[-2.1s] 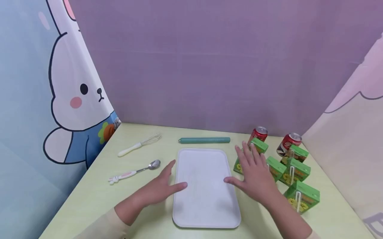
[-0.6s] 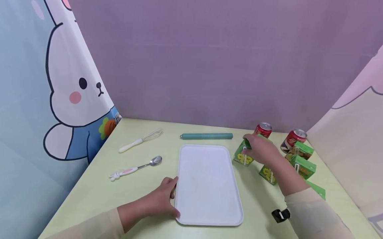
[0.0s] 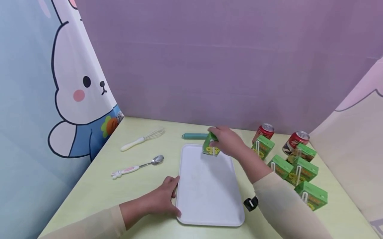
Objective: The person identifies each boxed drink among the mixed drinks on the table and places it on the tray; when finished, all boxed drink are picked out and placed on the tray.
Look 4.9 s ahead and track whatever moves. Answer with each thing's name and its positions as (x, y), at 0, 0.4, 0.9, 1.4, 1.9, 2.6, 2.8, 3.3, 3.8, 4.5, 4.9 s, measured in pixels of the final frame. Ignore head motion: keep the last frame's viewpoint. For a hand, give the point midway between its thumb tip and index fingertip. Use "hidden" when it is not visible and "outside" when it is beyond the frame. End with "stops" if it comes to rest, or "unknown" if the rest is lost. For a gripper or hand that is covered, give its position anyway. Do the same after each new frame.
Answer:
green drink carton: (212, 145) (195, 148) stops
green drink carton: (262, 148) (262, 148) (262, 148) (262, 148) (262, 148) (260, 151) (258, 150) (241, 142) (222, 147) stops
right hand: (208, 138) (190, 142) (187, 142) (218, 129) (254, 139) (256, 145) (256, 144) (239, 137) (220, 146) (214, 146) (230, 138)

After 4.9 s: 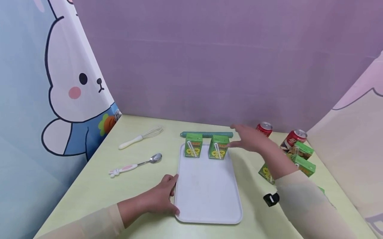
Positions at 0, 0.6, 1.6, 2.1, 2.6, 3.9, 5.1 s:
green drink carton: (267, 173) (267, 173) (254, 163) (219, 160) (195, 163) stops
green drink carton: (322, 191) (322, 191) (322, 191) (322, 191) (322, 191) (322, 191) (302, 197)
right hand: (228, 137) (263, 154) (249, 156) (216, 155) (192, 158) (214, 146) (298, 185)

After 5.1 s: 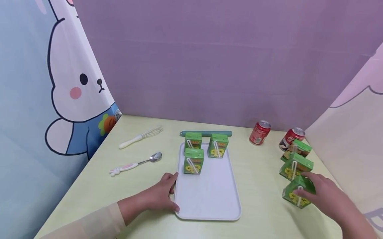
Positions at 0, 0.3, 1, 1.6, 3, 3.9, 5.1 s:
green drink carton: (299, 192) (296, 191) (291, 190) (249, 165) (217, 161) (220, 160) (220, 160)
right hand: (296, 182) (295, 184) (290, 185) (249, 164) (213, 157) (289, 154) (291, 164)

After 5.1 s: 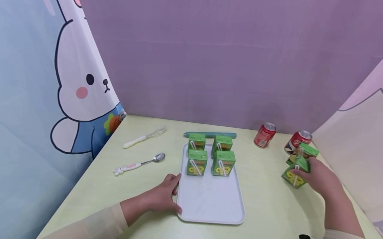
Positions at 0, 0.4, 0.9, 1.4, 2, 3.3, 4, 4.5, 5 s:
green drink carton: (296, 173) (285, 165) (251, 170) (215, 183) (197, 188) stops
green drink carton: (304, 152) (304, 152) (304, 152) (304, 152) (304, 152) (304, 152) (300, 158) stops
right hand: (297, 167) (284, 162) (250, 168) (213, 183) (194, 189) (257, 143) (301, 143) (301, 150) (300, 150)

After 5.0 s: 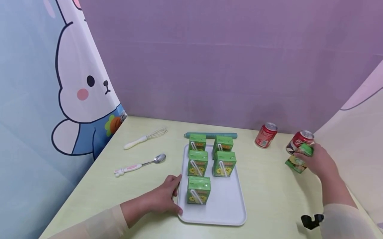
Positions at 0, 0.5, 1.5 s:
green drink carton: (299, 159) (289, 155) (242, 182)
right hand: (302, 150) (290, 149) (241, 178)

